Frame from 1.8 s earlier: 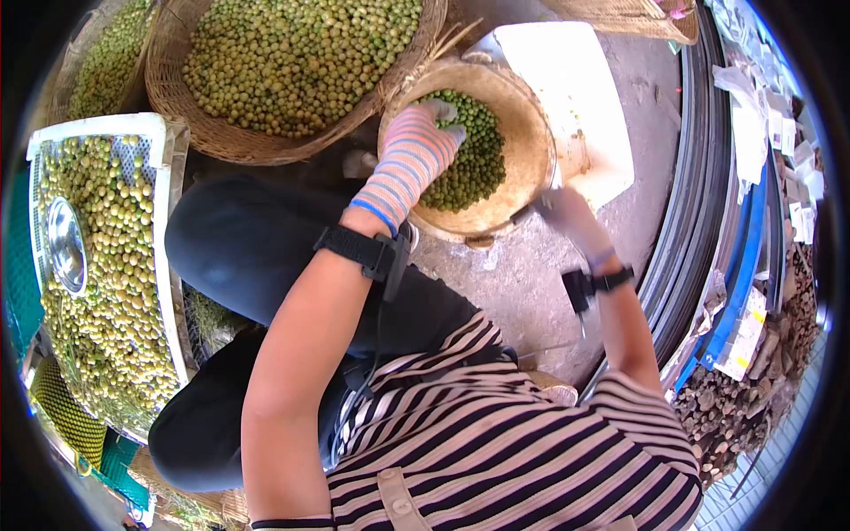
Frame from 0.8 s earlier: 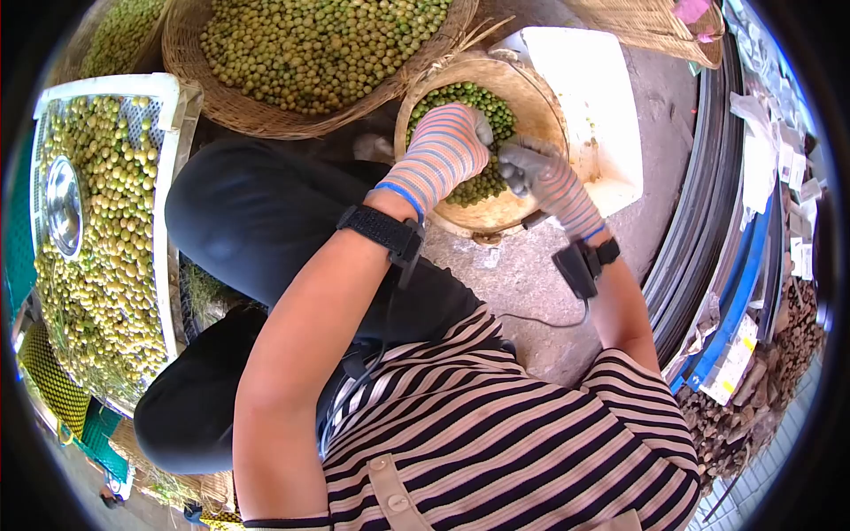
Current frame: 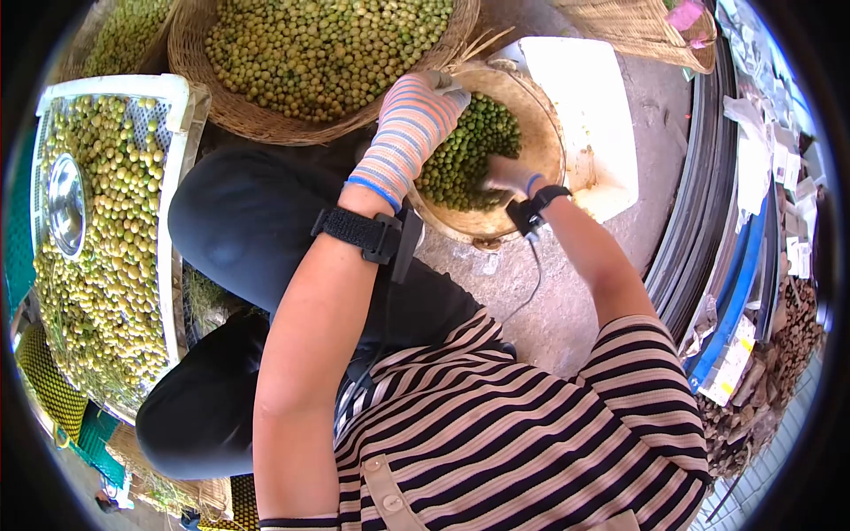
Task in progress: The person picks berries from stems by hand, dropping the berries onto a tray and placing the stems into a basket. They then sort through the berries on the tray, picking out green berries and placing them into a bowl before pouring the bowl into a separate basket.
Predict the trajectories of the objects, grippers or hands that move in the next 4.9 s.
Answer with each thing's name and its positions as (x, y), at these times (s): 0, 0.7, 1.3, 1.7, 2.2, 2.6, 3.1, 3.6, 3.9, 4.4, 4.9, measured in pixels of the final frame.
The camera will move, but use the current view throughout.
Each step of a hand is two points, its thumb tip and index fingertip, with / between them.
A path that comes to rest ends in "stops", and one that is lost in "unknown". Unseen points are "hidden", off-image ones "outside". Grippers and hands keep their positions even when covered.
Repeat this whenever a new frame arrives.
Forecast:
left hand: (467, 94)/(449, 89) (463, 95)/(452, 90) (461, 137)/(457, 128) (464, 142)/(456, 126) (487, 162)/(481, 159) (476, 147)/(459, 126) (460, 103)/(444, 99) (454, 96)/(436, 99) (465, 112)/(452, 107) (474, 154)/(469, 142) (463, 130)/(449, 114)
right hand: (490, 182)/(487, 161) (454, 159)/(465, 153) (480, 151)/(485, 158) (461, 161)/(464, 161) (499, 182)/(498, 188) (540, 221)/(536, 206) (492, 148)/(484, 125) (492, 174)/(499, 173) (471, 142)/(478, 149) (511, 152)/(512, 158) (508, 166)/(510, 161)

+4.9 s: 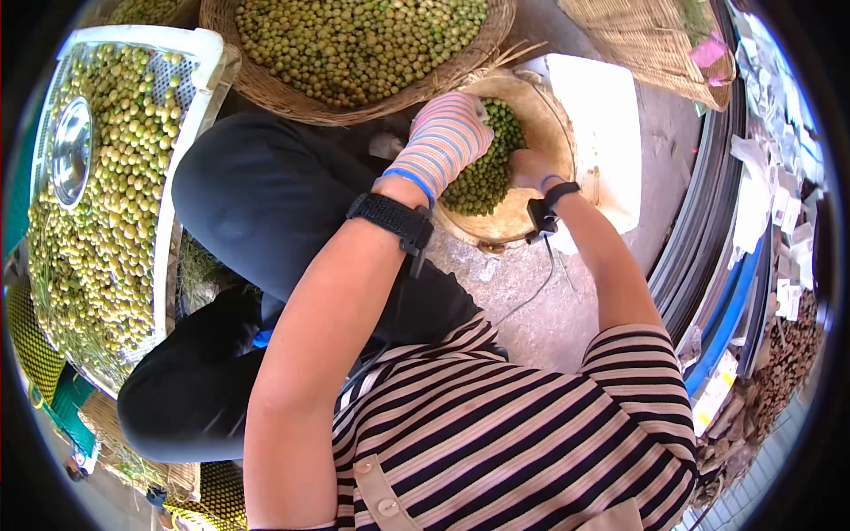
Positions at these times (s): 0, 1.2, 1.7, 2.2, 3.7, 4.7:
left hand: (488, 132)/(475, 115) (507, 165)/(502, 156) (130, 495)/(100, 435) (78, 400)/(74, 381) (98, 332)/(91, 327) (95, 329)/(93, 316)
right hand: (519, 176)/(521, 171) (528, 243)/(531, 249) (350, 285)/(294, 232) (95, 250)/(85, 260) (167, 330)/(160, 322) (65, 230)/(61, 216)

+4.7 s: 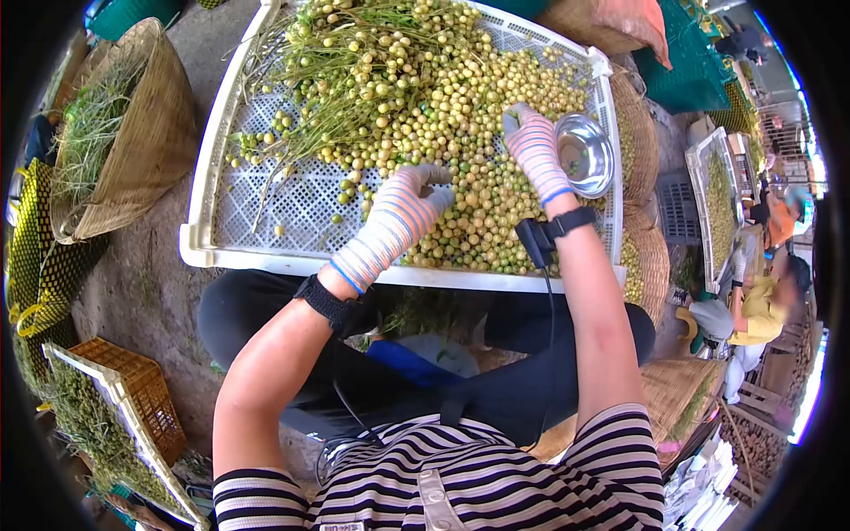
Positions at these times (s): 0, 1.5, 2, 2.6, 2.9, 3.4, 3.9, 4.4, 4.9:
left hand: (450, 195)/(445, 178) (447, 190)/(440, 174) (442, 185)/(426, 155) (441, 190)/(434, 177) (440, 189)/(433, 178) (440, 188)/(433, 176) (449, 177)/(447, 152) (456, 211)/(448, 196) (464, 224)/(468, 176)
right hand: (500, 119)/(511, 112) (496, 118)/(508, 123) (494, 122)/(502, 115) (479, 125)/(496, 118) (479, 118)/(489, 117) (446, 135)/(464, 141) (454, 164)/(456, 180) (446, 197)/(452, 202) (515, 169)/(507, 190)

